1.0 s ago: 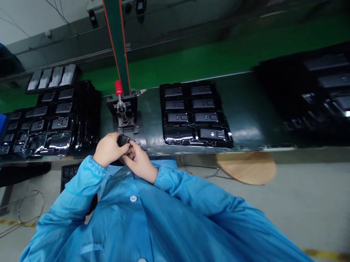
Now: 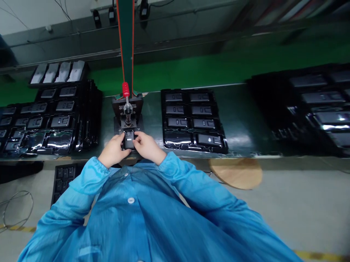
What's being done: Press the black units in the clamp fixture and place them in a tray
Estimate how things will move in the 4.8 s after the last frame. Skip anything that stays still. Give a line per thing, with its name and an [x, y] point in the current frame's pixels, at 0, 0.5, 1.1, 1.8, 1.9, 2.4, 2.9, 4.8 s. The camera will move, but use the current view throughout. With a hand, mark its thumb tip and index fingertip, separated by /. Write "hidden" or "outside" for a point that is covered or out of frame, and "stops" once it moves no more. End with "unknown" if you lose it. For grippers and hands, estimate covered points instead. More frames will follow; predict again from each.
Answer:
red-handled clamp lever: [126, 90] [126, 90] [126, 90] [126, 90] [126, 90] [124, 88] [124, 82] [131, 111]
left hand: [129, 150]/[126, 133] [129, 148]/[126, 133] [129, 148]/[127, 134] [129, 147]/[127, 137] [132, 148]/[131, 138] [135, 147]/[136, 140] [131, 144]/[132, 137] [122, 137]/[122, 131]
right hand: [134, 141]/[132, 134] [134, 141]/[132, 136] [134, 142]/[133, 134] [150, 115]/[146, 112] [154, 100]/[149, 94] [120, 86]/[126, 91] [117, 87]/[118, 78] [120, 112]/[115, 111]

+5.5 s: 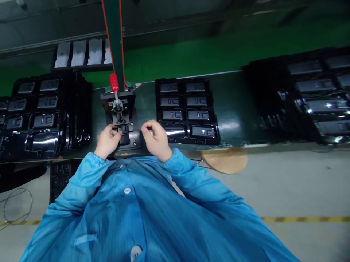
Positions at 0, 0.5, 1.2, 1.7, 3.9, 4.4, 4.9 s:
black rectangular unit: [124, 135] [124, 148] [132, 154] [171, 135] hidden hidden hidden
left hand: [122, 132]/[118, 128] [123, 146]/[118, 139] [130, 151]/[126, 143] [142, 150]/[138, 140] unknown
right hand: [144, 127]/[143, 131] [128, 139]/[129, 137] [136, 146]/[138, 144] [178, 132]/[184, 135] unknown

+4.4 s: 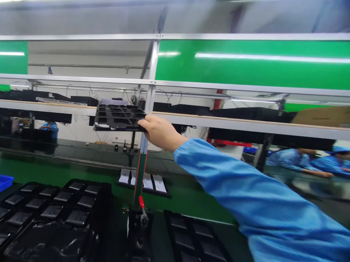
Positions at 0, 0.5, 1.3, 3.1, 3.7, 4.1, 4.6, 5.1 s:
black rectangular unit: [74, 211] [74, 211] [74, 211] [74, 211] [72, 214] [83, 211] outside outside
black plastic tray: [120, 116] [196, 213] outside outside stops
right hand: [146, 130]/[140, 127] [270, 255]/[236, 232] outside outside outside outside outside outside

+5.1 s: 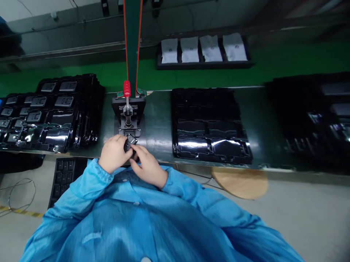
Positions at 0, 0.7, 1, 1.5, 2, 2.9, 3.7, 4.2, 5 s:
red-handled clamp lever: [127, 89] [127, 89] [127, 89] [127, 89] [127, 89] [127, 89] [127, 89] [126, 87] [125, 125]
left hand: [129, 147]/[128, 139] [127, 143]/[128, 134] [128, 143]/[129, 135] [129, 144]/[130, 136] [126, 145]/[127, 137] [122, 147]/[123, 142] [118, 144]/[116, 135] [103, 172]/[102, 166] [102, 175]/[106, 174]
right hand: [132, 160]/[128, 145] [131, 149]/[128, 136] [132, 149]/[129, 137] [134, 148]/[130, 137] [133, 150]/[132, 137] [139, 146]/[137, 138] [140, 55]/[143, 61] [113, 87]/[123, 84] [106, 123]/[129, 135]

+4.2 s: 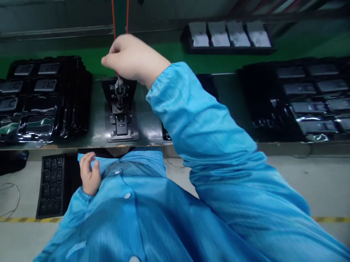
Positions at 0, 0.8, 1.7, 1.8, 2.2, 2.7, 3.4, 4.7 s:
black rectangular unit: [121, 125] [121, 125] hidden hidden hidden hidden [122, 125] [123, 141]
red-handled clamp lever: [117, 63] [120, 91] [122, 116] [122, 116] hidden hidden [119, 63] [119, 63]
left hand: [97, 161]/[95, 155] [96, 162]/[100, 161] [92, 120]/[97, 123] [92, 120]/[97, 123] unknown
right hand: [103, 63]/[114, 57] [101, 77]/[126, 104] [104, 129]/[120, 130] [105, 129]/[120, 130] [117, 165]/[129, 155] [103, 146]/[112, 139] [126, 65]/[127, 64] [127, 133]/[128, 130]

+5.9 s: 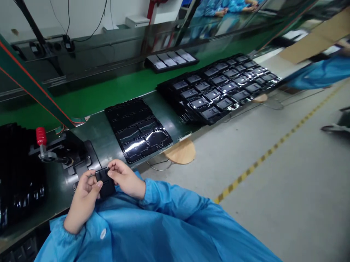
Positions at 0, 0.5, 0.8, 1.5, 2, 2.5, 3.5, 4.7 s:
black rectangular unit: [106, 183] [116, 172] [118, 168] [116, 170] [113, 173] [124, 142] [134, 105] hidden
left hand: [101, 179]/[96, 173] [116, 169]/[108, 163] [117, 166]/[110, 160] [114, 168]/[111, 158] [111, 170]/[109, 161] [104, 171]/[102, 163] [96, 198]/[97, 197] outside
right hand: [105, 175]/[108, 170] [119, 163]/[121, 160] [122, 160]/[123, 158] [120, 159]/[117, 158] [115, 168]/[114, 159] [126, 138]/[127, 132] [139, 100]/[140, 102] [103, 177]/[108, 177]

